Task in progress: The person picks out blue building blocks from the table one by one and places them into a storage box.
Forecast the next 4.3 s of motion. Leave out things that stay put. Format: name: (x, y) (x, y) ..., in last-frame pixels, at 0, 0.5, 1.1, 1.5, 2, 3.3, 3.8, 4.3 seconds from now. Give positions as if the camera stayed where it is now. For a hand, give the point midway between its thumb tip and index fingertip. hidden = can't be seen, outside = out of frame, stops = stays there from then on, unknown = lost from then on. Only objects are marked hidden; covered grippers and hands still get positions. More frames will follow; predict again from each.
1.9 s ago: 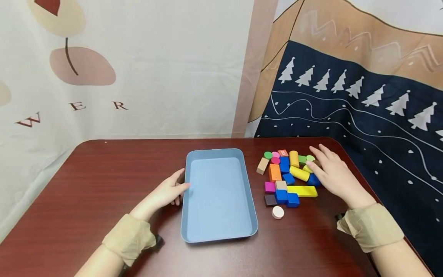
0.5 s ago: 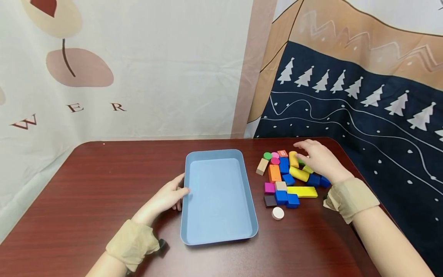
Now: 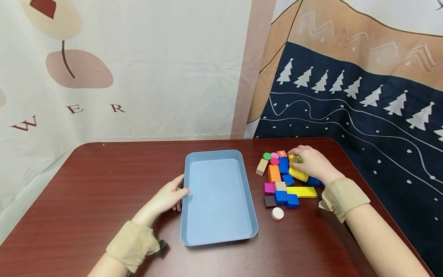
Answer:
blue cube block: (284, 161) (284, 161) (284, 162) (285, 162) (284, 158) (244, 157) (227, 157) (218, 159)
right hand: (284, 160) (278, 160) (276, 162) (277, 162) (276, 157) (236, 157) (218, 157) (209, 158)

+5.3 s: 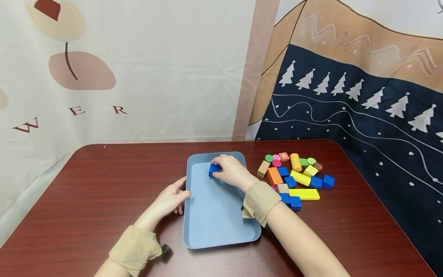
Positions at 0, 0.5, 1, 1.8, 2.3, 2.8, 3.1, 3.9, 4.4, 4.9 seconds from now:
right hand: (205, 169) (206, 170) (206, 170) (206, 169) (208, 164) (220, 161) (231, 160) (259, 159) (273, 162) (278, 166)

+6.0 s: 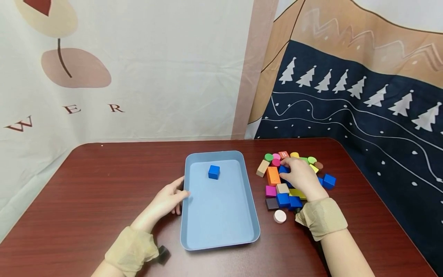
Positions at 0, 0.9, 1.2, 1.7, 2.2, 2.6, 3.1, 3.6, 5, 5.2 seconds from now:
blue cube block: (284, 171) (283, 164) (280, 162) (272, 163) (260, 170) (249, 173) (238, 178) (230, 179) (207, 188) (207, 191)
right hand: (275, 168) (275, 160) (272, 159) (264, 161) (252, 167) (241, 172) (228, 178) (219, 179) (196, 189) (196, 191)

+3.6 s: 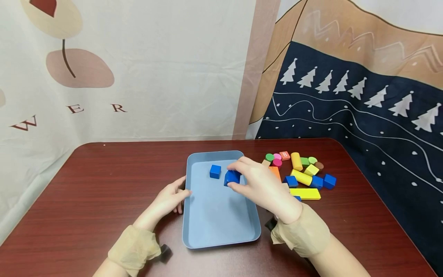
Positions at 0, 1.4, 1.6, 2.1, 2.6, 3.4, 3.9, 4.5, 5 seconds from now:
blue cube block: (232, 178) (209, 187) (209, 190) (211, 193) stops
right hand: (221, 178) (198, 188) (197, 190) (199, 194) (200, 194) (200, 194) (199, 193) (202, 183) (213, 174)

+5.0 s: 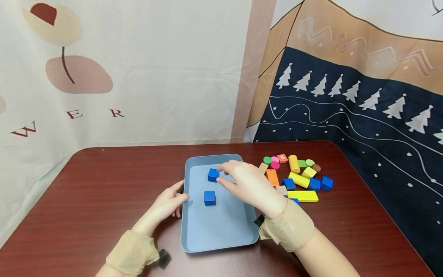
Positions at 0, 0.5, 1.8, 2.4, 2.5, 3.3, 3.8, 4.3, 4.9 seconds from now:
right hand: (211, 177) (230, 169) (267, 171) (276, 177) (277, 178) (277, 183) stops

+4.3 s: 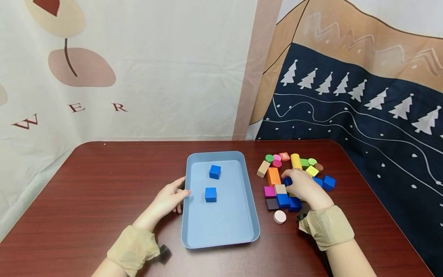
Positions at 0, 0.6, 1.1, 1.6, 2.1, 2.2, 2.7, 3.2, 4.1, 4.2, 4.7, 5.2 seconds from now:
blue cube block: (288, 182) (288, 181) (289, 180) (289, 178) (288, 177) (288, 176) (287, 175) (286, 172) (276, 167) (271, 167) (252, 168) (238, 169)
right hand: (277, 184) (278, 183) (278, 181) (278, 180) (277, 177) (277, 176) (277, 174) (275, 171) (265, 167) (260, 166) (241, 168) (227, 170)

